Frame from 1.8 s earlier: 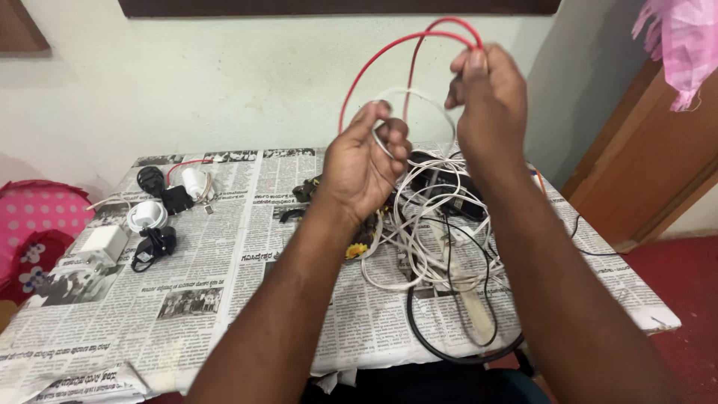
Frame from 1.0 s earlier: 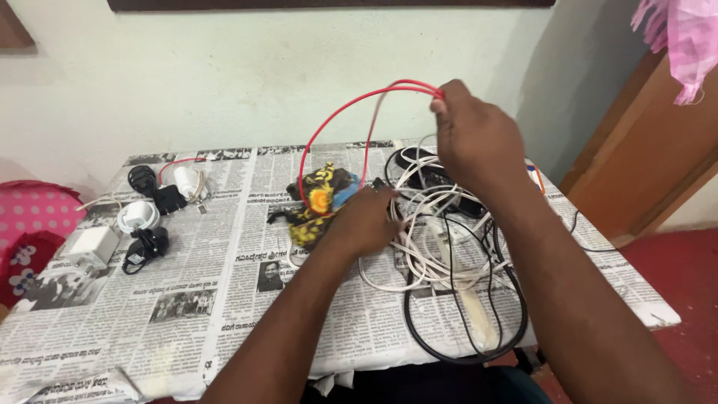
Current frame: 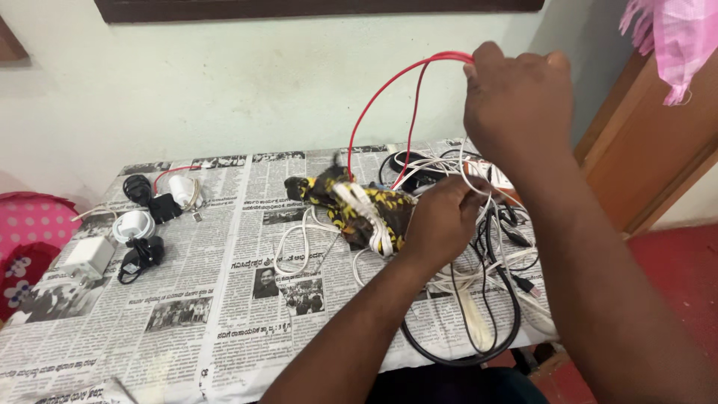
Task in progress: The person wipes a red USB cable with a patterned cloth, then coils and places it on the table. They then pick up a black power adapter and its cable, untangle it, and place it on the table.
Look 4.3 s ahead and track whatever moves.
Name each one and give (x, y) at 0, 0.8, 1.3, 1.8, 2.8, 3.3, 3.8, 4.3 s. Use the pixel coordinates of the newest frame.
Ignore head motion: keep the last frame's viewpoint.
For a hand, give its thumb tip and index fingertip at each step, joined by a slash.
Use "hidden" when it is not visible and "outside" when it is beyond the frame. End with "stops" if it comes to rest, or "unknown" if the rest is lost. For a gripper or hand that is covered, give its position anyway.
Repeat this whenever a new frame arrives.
red USB cable: (426, 61) (361, 138) (312, 158) (321, 137) (307, 164) (315, 165) (309, 170) (301, 168)
black and yellow patterned cloth: (365, 210) (358, 221) (320, 218) (363, 173) (363, 190) (372, 193) (365, 189) (342, 194)
left hand: (482, 194)/(487, 184) (352, 172)/(344, 155) (244, 163)/(257, 159) (284, 177)/(284, 155) (324, 184)/(336, 179) (325, 185)/(337, 178) (345, 201)/(358, 201) (341, 199)/(345, 187)
right hand: (467, 67)/(487, 78) (377, 179)/(377, 168) (327, 235)/(318, 182) (376, 157)/(375, 164) (373, 168)/(365, 158) (400, 161)/(382, 161) (361, 181)/(353, 180) (336, 200)/(332, 187)

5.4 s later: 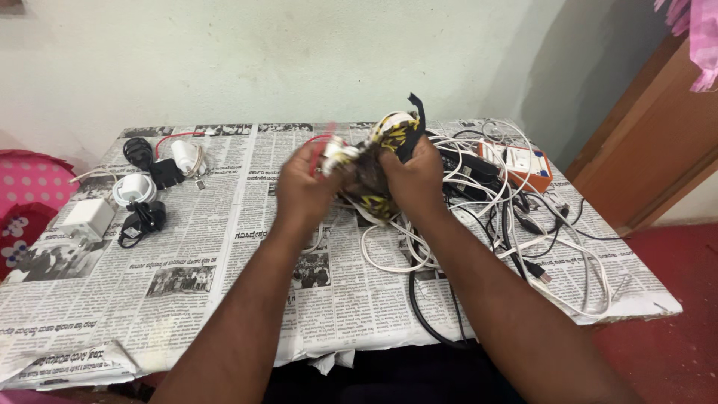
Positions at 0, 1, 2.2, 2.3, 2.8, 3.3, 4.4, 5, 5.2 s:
red USB cable: (320, 138) (319, 137) (327, 137) (326, 136) (308, 140) (304, 143) (289, 149) (289, 145) (293, 139)
black and yellow patterned cloth: (379, 166) (350, 190) (375, 166) (377, 158) (360, 176) (351, 177) (370, 168) (377, 169) (375, 180)
left hand: (356, 171)/(339, 152) (314, 143)/(314, 144) (315, 149)/(336, 152) (325, 151)/(341, 161) (348, 170)/(351, 179) (345, 169)/(348, 169) (347, 175)/(353, 163) (345, 189)/(354, 157) (347, 195)/(363, 157)
right hand: (382, 149)/(388, 140) (352, 211)/(365, 128) (367, 157)/(392, 113) (373, 154)/(401, 108) (377, 184)/(360, 149) (361, 186)/(347, 155) (384, 144)/(374, 135) (394, 135)/(373, 142) (365, 159)/(364, 151)

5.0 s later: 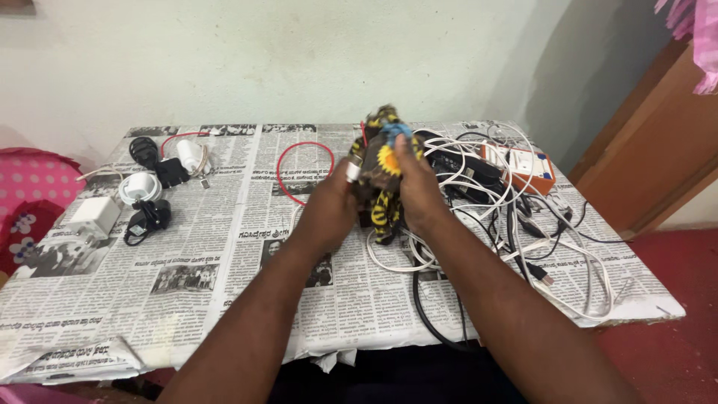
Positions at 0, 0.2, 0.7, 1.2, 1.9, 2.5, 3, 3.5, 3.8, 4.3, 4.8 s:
red USB cable: (294, 146) (299, 140) (294, 142) (314, 157) (316, 132) (308, 134) (303, 145) (331, 157) (291, 152) stops
black and yellow patterned cloth: (381, 171) (379, 181) (370, 182) (366, 180) (363, 184) (362, 188) (359, 191) (377, 180) (401, 157) (357, 177) (348, 176)
left hand: (350, 190)/(358, 158) (351, 196)/(367, 158) (349, 161)/(346, 160) (333, 153)/(331, 155) (350, 166)/(348, 169) (347, 166)/(342, 174) (343, 154)/(337, 168) (313, 143)/(324, 144) (319, 150)/(345, 146) (344, 162)/(358, 168) (348, 168)/(355, 161)
right hand: (399, 137)/(377, 144) (369, 161)/(369, 153) (366, 176)/(364, 158) (356, 179)/(355, 158) (355, 184)/(354, 163) (363, 195)/(354, 160) (361, 201)/(351, 156) (375, 173)/(379, 152) (392, 144)/(428, 107) (366, 186)/(355, 154) (347, 201)/(337, 175)

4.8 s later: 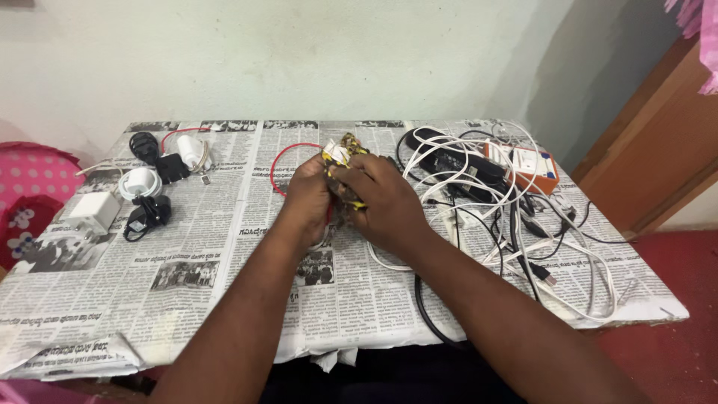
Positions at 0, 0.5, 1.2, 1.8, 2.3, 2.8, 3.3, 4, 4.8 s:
red USB cable: (286, 148) (280, 152) (283, 148) (284, 148) (317, 200) (273, 142) (327, 174) (301, 169) (311, 130)
black and yellow patterned cloth: (348, 174) (381, 175) (382, 173) (350, 175) (350, 192) (365, 194) (366, 194) (383, 180) (387, 173)
left hand: (348, 166)/(355, 159) (344, 164)/(349, 146) (344, 164)/(340, 146) (345, 173)/(349, 158) (320, 155)/(311, 139) (347, 159)/(348, 161) (305, 139)/(304, 137) (272, 129)/(259, 129) (302, 139)/(291, 123)
right hand: (347, 199)/(337, 173) (385, 150)/(394, 132) (386, 153)/(393, 128) (357, 197)/(342, 170) (351, 202)/(337, 176) (349, 176)/(348, 153) (363, 181)/(361, 163) (381, 177)/(381, 145) (394, 168)/(391, 141)

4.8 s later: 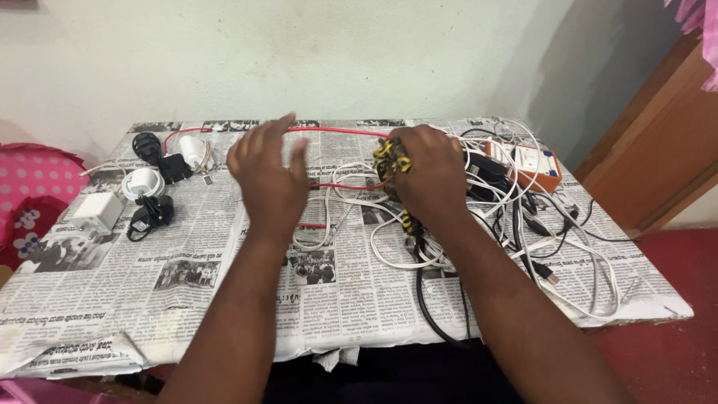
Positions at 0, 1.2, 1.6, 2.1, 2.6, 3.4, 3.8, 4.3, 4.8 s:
red USB cable: (314, 129) (286, 132) (233, 167) (223, 167) (211, 176) (231, 173) (238, 149) (243, 157) (238, 160)
black and yellow patterned cloth: (390, 172) (388, 175) (380, 182) (375, 186) (393, 183) (408, 172) (356, 192) (382, 191) (364, 194)
left hand: (305, 138)/(295, 122) (285, 138)/(290, 140) (325, 156)/(336, 156) (349, 165)/(357, 160) (271, 172)/(267, 159) (332, 145)/(338, 139) (352, 173)/(362, 173) (366, 201)/(368, 180) (353, 185)/(359, 177)
right hand: (397, 167)/(394, 140) (393, 175)/(387, 145) (379, 181)/(375, 156) (375, 198)/(370, 165) (400, 162)/(401, 144) (423, 130)/(422, 125) (357, 201)/(339, 149) (377, 164)/(383, 144) (354, 177)/(351, 147)

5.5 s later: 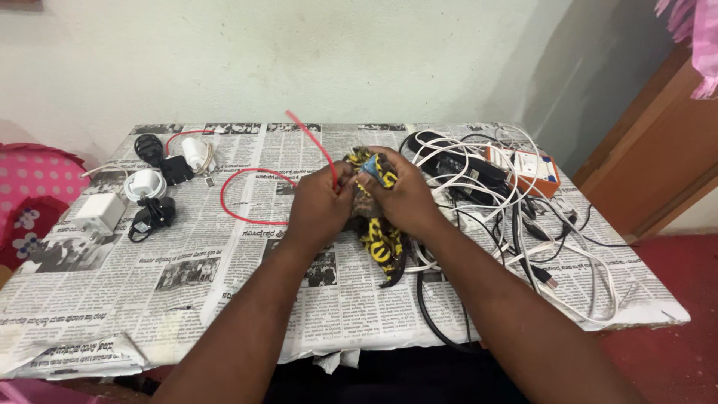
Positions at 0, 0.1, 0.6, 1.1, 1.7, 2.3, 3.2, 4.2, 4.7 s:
red USB cable: (247, 171) (248, 171) (248, 168) (249, 168) (238, 175) (235, 176) (223, 176) (232, 179) (235, 181)
black and yellow patterned cloth: (375, 208) (379, 206) (386, 191) (377, 204) (376, 207) (379, 191) (364, 189) (390, 171) (376, 187)
long white cable: (420, 260) (420, 260) (420, 260) (420, 260) (420, 260) (420, 260) (413, 220) (408, 245) (408, 245)
left hand: (360, 180)/(356, 181) (359, 180)/(357, 179) (354, 165)/(354, 171) (361, 176)/(357, 178) (358, 173)/(358, 178) (361, 179)/(358, 164) (340, 170)/(330, 168) (358, 179)/(357, 177) (361, 178)/(365, 185)
right hand: (360, 176)/(364, 160) (366, 170)/(368, 161) (409, 139)/(398, 143) (369, 172)/(377, 166) (363, 176)/(374, 168) (389, 172)/(393, 142) (437, 129)/(444, 128) (408, 158)/(409, 129) (378, 174)/(368, 147)

